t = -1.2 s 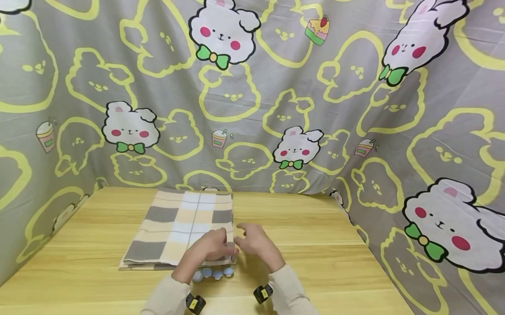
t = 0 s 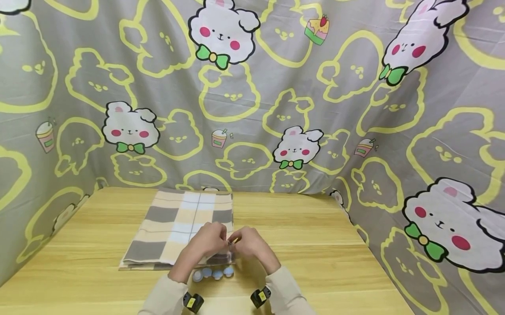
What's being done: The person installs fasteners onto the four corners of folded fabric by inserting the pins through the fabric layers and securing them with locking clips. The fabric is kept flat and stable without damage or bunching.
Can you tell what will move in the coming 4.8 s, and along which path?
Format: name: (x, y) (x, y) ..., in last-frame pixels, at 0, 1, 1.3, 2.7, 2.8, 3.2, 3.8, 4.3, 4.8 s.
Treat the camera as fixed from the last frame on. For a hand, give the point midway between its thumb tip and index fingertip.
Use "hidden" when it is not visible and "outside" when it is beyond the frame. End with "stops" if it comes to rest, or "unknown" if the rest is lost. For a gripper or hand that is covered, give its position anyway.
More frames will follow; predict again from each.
left hand: (223, 246) (219, 240) stops
right hand: (229, 248) (226, 238) (227, 237) (250, 255) (251, 255) (246, 248) (230, 240) (229, 242) (226, 238)

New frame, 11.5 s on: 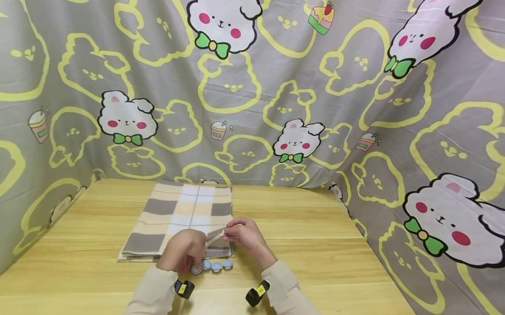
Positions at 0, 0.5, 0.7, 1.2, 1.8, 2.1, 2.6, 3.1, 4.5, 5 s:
light blue round locking clip: (196, 269) (200, 239) (201, 229) (212, 214) (215, 212) (218, 218) (219, 221) (220, 222) (225, 226) (225, 228)
left hand: (194, 266) (195, 255) (201, 237) (212, 217) (218, 213) (218, 214) (219, 218) (221, 219) (224, 224) (224, 224)

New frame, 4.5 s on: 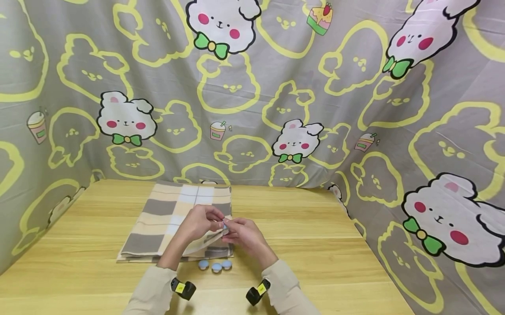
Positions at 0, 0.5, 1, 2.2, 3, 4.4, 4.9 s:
light blue round locking clip: (224, 227) (225, 228) (225, 229) (202, 211) (168, 216) (165, 218) (165, 218)
left hand: (223, 224) (223, 225) (223, 226) (199, 210) (159, 215) (225, 252) (224, 257)
right hand: (223, 225) (223, 224) (224, 225) (232, 220) stops

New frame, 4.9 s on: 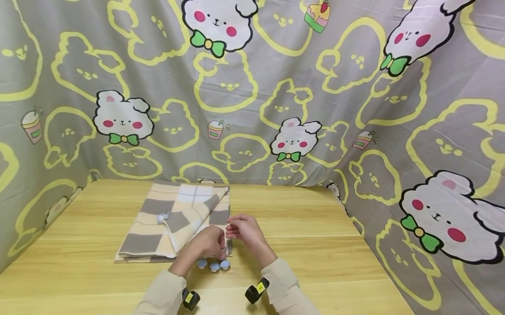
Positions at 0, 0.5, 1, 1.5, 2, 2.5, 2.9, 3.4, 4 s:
left hand: (222, 256) (224, 258) (216, 245) (214, 229) (211, 234) (211, 231) stops
right hand: (228, 223) (228, 223) (227, 224) (219, 233) (220, 232) (226, 226) (247, 222) (258, 235) (260, 239)

